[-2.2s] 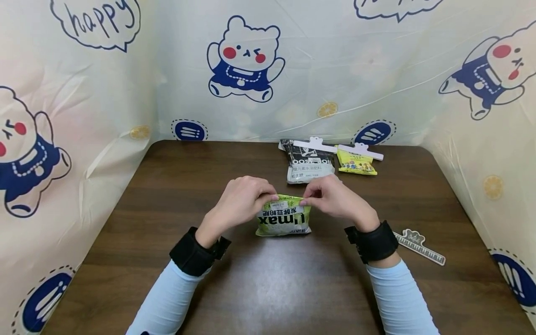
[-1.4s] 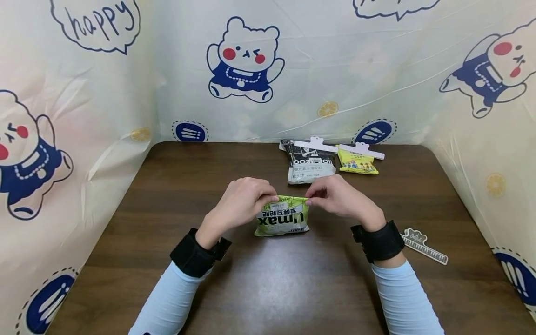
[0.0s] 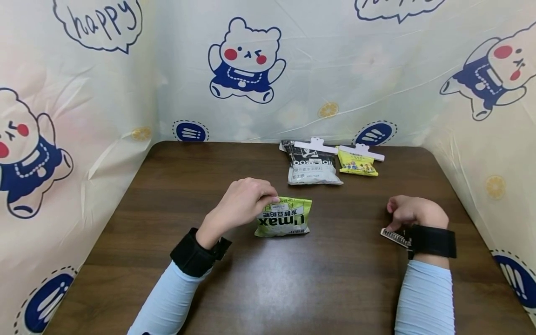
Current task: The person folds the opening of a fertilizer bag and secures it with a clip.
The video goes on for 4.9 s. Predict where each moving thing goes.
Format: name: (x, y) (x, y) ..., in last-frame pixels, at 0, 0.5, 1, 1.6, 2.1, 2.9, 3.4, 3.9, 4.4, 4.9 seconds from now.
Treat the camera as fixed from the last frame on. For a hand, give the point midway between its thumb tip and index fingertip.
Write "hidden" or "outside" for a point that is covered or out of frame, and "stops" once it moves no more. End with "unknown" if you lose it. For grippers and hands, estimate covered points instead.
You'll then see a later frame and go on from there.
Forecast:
clear sealing clip with ruler-like markings: (405, 241) (405, 241) (405, 241) (408, 241) (391, 229) (369, 219) (348, 216) (330, 219) (326, 207) (329, 198)
right hand: (382, 223) (378, 224) (396, 229) (405, 238) (388, 228) (370, 219) (344, 214) (325, 216) (323, 208) (329, 200)

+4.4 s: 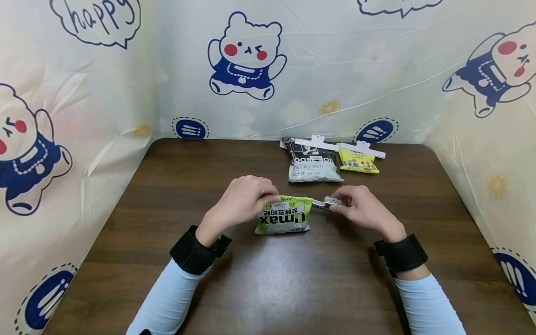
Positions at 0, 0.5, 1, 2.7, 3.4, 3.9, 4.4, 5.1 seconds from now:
green and white Umax fertilizer bag: (284, 215) (284, 215) (286, 217) (288, 220) (293, 226) (296, 228) (296, 227) (302, 233)
clear sealing clip with ruler-like markings: (327, 205) (331, 196) (326, 198) (311, 206) stops
right hand: (324, 206) (330, 198) (327, 199) (315, 210) (314, 212) stops

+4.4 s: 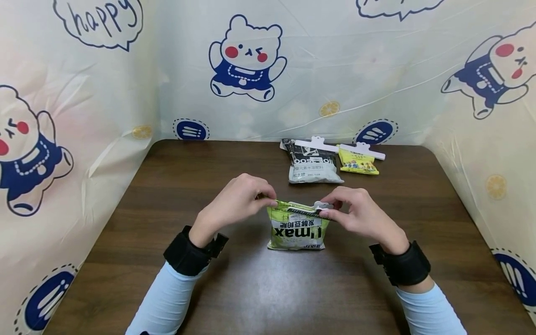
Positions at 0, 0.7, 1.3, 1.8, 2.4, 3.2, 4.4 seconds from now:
green and white Umax fertilizer bag: (296, 228) (302, 233) (302, 233) (300, 232) (298, 234) (296, 228) (278, 215)
clear sealing clip with ruler-like markings: (312, 209) (311, 210) (313, 209) (308, 206) (307, 206) (302, 207) (286, 196)
left hand: (269, 205) (276, 209) (274, 207) (270, 202) (294, 210) (302, 248) (285, 230)

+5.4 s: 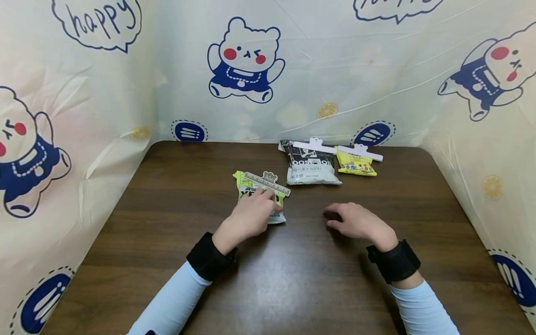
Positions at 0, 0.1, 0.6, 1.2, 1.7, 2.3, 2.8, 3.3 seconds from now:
green and white Umax fertilizer bag: (260, 199) (260, 199) (258, 197) (254, 184) (254, 183) (254, 174) (256, 167) (257, 165)
clear sealing clip with ruler-like markings: (268, 182) (268, 183) (267, 181) (263, 169) (264, 168) (261, 160) (262, 154) (262, 152)
left hand: (266, 214) (267, 218) (266, 222) (263, 209) (253, 211) (254, 201) (256, 196) (257, 194)

